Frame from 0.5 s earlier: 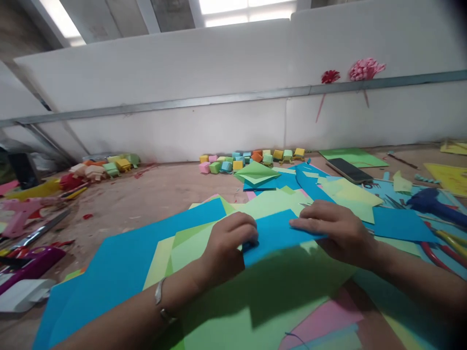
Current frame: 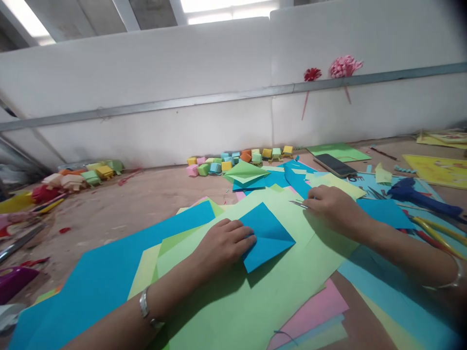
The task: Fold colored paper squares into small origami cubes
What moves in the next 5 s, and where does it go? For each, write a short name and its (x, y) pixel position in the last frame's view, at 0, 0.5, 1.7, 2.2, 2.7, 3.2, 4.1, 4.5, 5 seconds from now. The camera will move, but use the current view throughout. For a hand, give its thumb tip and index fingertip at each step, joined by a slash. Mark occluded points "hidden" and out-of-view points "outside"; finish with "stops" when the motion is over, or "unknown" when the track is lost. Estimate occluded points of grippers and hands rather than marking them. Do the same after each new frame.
blue paper square: (264, 236) (262, 245) (255, 250) (253, 252) (251, 249) (250, 231) (250, 233) (250, 235) (249, 237)
slim metal craft knife: (301, 204) (309, 205) (299, 211) (294, 217) (290, 225) (294, 239) (294, 248) (286, 255) (270, 271)
left hand: (251, 244)/(259, 242) (258, 257)/(256, 238) (241, 226)/(236, 221) (232, 226)/(239, 226) (236, 223)/(240, 223) (260, 250)/(264, 239) (264, 263)/(277, 241) stops
right hand: (309, 203)/(308, 210) (327, 206)/(314, 208) (315, 212)/(299, 211) (314, 216)/(299, 217) (313, 221)/(297, 223) (309, 231)/(294, 238) (313, 247)/(304, 255) (307, 260)/(292, 262) (277, 268)/(295, 274)

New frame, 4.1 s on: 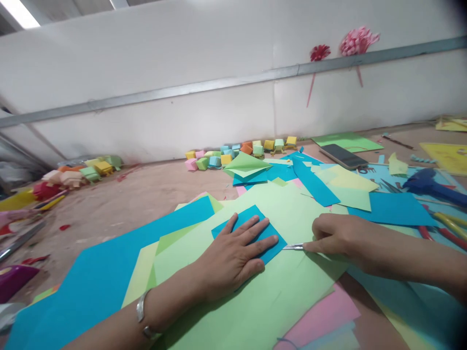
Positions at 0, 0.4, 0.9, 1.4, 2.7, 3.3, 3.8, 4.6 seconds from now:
blue paper square: (250, 231) (250, 233) (248, 237) (245, 236) (183, 224) (169, 226) (185, 221) (185, 221)
light green paper square: (246, 165) (246, 165) (246, 165) (246, 165) (238, 167) (268, 173) (265, 230) (273, 219)
slim metal craft knife: (299, 248) (290, 255) (273, 274) (247, 329) hidden hidden (328, 206) (328, 206)
left hand: (266, 263)/(280, 239) (267, 265)/(280, 240) (268, 263)/(280, 239) (268, 263)/(279, 240) (245, 229)/(240, 215) (235, 212)/(238, 206) (230, 216)/(226, 194) (242, 223)/(231, 208)
right hand: (320, 247)/(310, 254) (313, 260)/(296, 262) (280, 270)/(300, 276) (268, 322)/(272, 323) (252, 169)/(252, 161) (288, 184)/(281, 182) (289, 224)/(280, 187) (285, 230)/(277, 216)

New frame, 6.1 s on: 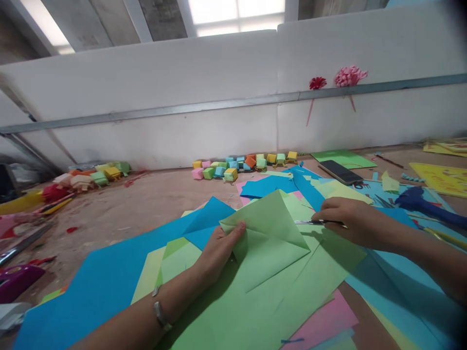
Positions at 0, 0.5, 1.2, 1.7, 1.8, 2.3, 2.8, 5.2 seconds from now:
slim metal craft knife: (315, 223) (314, 257) (313, 236) (312, 243) (312, 244) (313, 248) (313, 251) (269, 284)
left hand: (250, 220)/(252, 228) (249, 223)/(245, 223) (247, 225)/(245, 219) (243, 228)/(240, 195) (256, 238)/(271, 217) (273, 267)/(290, 251) (277, 274)/(290, 253) (278, 271)/(285, 259)
right hand: (328, 218)/(313, 225) (334, 248)/(312, 260) (328, 229)/(306, 236) (328, 238)/(307, 247) (327, 238)/(307, 246) (326, 245)/(311, 254) (329, 248)/(311, 257) (283, 285)/(282, 295)

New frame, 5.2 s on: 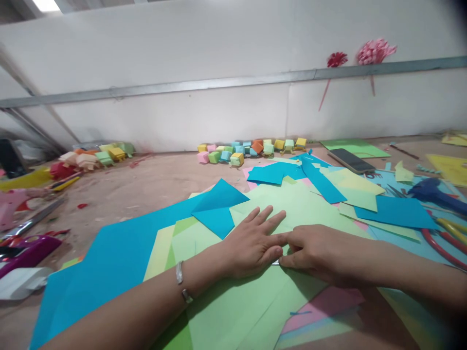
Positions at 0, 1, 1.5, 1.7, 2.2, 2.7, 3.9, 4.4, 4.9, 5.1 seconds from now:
light green paper square: (276, 226) (276, 225) (276, 225) (278, 217) (308, 169) (280, 224) (286, 250) (286, 260) (295, 283) (297, 285)
slim metal craft knife: (278, 262) (296, 198) (351, 203) stops
left hand: (286, 252)/(292, 242) (286, 252)/(296, 230) (258, 208)/(260, 188) (256, 207)/(256, 185) (261, 208)/(252, 182) (263, 212)/(259, 201) (293, 248)/(295, 241) (289, 241)/(267, 256) (289, 263)/(266, 275) (291, 265)/(266, 277)
right hand: (292, 265)/(290, 274) (316, 204)/(293, 203) (298, 219)/(290, 197) (302, 215)/(293, 194) (329, 180)/(321, 186) (325, 203)/(307, 191) (299, 232)/(295, 220) (299, 235)/(302, 248) (296, 251)/(298, 261) (296, 253)/(297, 264)

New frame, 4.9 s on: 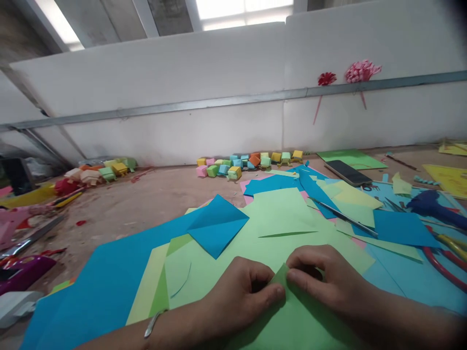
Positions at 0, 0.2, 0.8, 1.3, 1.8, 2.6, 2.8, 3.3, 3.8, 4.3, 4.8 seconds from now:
light green paper square: (286, 313) (288, 316) (300, 278) (301, 266) (295, 267) (292, 267) (296, 269) (311, 275) (317, 275) (334, 279) (336, 281)
left hand: (281, 289)/(257, 303) (283, 290)/(258, 305) (279, 279)/(269, 292) (265, 257)/(261, 274) (258, 270)/(260, 272) (245, 271)/(249, 287) (258, 270)/(280, 280) (292, 288)/(306, 298) (309, 298)/(325, 303) (338, 308)/(345, 304) (353, 331)/(358, 310)
right hand: (289, 275)/(291, 286) (289, 277)/(290, 289) (297, 237)/(300, 251) (299, 228)/(302, 241) (296, 234)/(302, 252) (292, 236)/(288, 243) (291, 236)/(282, 237) (288, 238)/(284, 242) (289, 237)/(284, 243) (290, 239)/(288, 248) (290, 237)/(291, 248)

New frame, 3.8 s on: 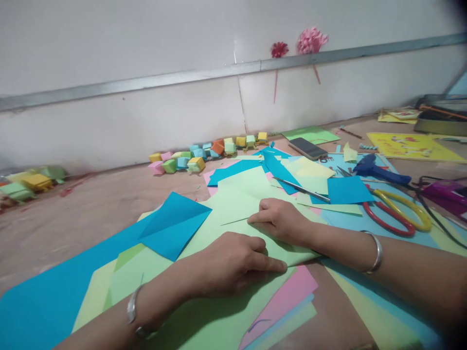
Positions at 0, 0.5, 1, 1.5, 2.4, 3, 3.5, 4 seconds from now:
light green paper square: (277, 249) (292, 249) (294, 250) (250, 250) (255, 253) (269, 247) (228, 201) (231, 239)
left hand: (269, 272)/(285, 271) (295, 273)/(303, 267) (309, 288)/(314, 268) (309, 268)/(299, 265) (220, 314)/(196, 296) (230, 241)/(237, 226) (222, 226)/(226, 232) (226, 235)/(224, 248)
right hand: (254, 219)/(250, 226) (255, 221)/(254, 230) (254, 219)/(257, 229) (255, 223)/(250, 225) (255, 220)/(249, 221) (259, 204)/(258, 208) (250, 214)/(252, 217) (248, 222)/(259, 229)

